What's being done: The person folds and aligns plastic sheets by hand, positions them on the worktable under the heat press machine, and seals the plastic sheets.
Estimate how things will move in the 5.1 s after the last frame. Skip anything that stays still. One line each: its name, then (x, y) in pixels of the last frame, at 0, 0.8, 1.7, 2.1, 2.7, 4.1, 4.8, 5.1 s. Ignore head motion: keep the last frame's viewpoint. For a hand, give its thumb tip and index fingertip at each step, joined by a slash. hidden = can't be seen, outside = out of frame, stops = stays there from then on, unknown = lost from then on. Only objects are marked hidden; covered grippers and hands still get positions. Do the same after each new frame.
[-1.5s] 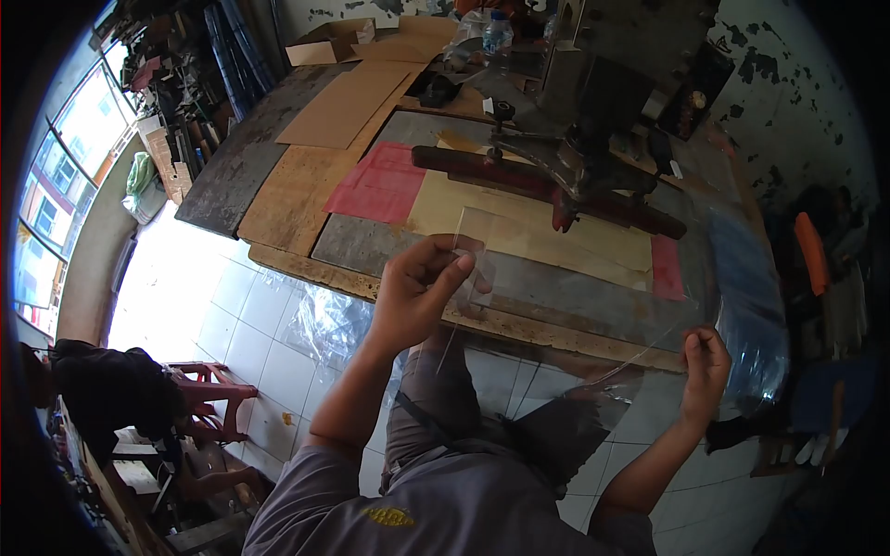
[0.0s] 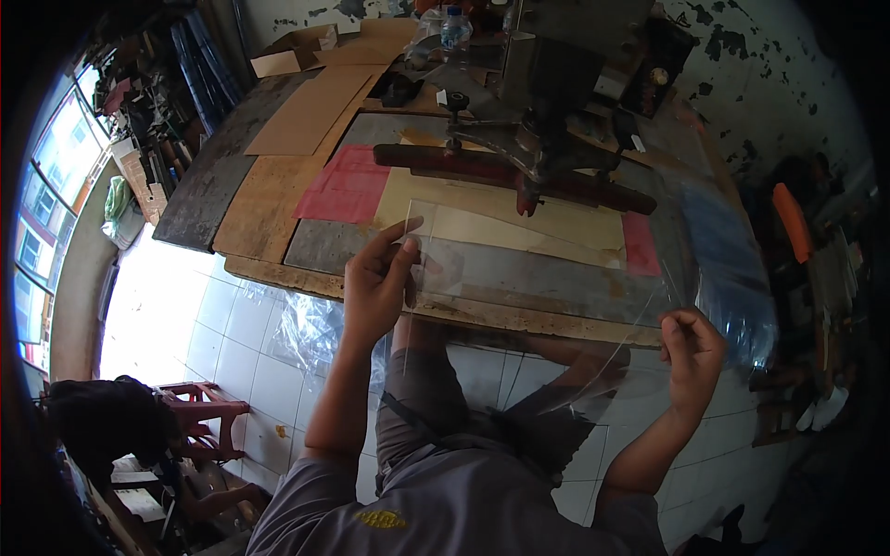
clear plastic sheet: (531, 306) (484, 320) (411, 360) (414, 339) (517, 363) (543, 393) stops
left hand: (412, 242)/(417, 223) (556, 376)/(558, 356) (306, 353)/(335, 312) (263, 261)/(274, 251) (488, 300)/(488, 289) (547, 352)/(545, 333) (538, 348)/(536, 339) (538, 347)/(539, 337)
right hand: (665, 320)/(662, 323) (588, 319)/(593, 311) (521, 370)/(485, 335) (571, 385)/(557, 354) (597, 414)/(596, 398) (565, 348)/(575, 330) (588, 327)/(594, 326) (591, 327)/(594, 325)

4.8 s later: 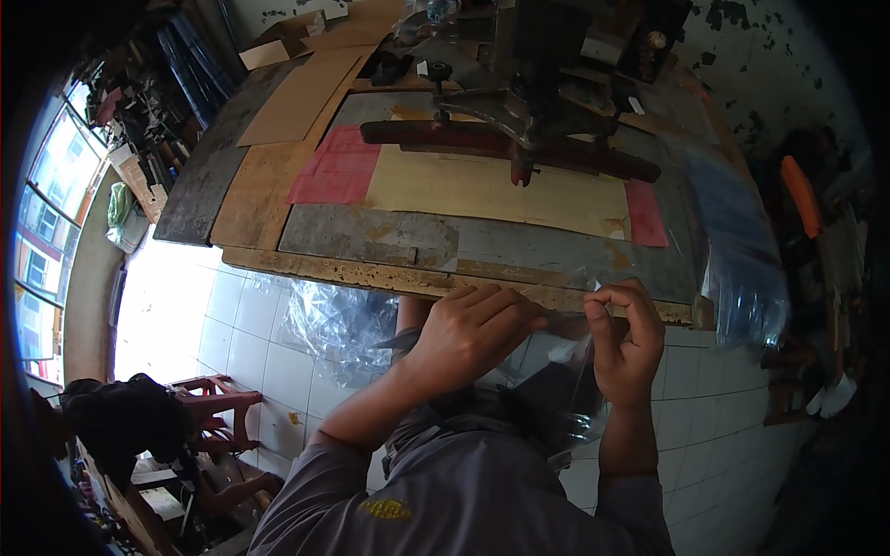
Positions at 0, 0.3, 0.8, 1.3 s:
clear plastic sheet: (542, 375) (545, 375) (546, 344) (549, 326)
left hand: (534, 325)/(531, 315) (534, 324)/(534, 312) (455, 277)/(449, 267) (462, 243)/(466, 220)
right hand: (587, 301)/(593, 300) (590, 300)/(594, 298) (677, 274)/(672, 266) (675, 251)/(664, 250)

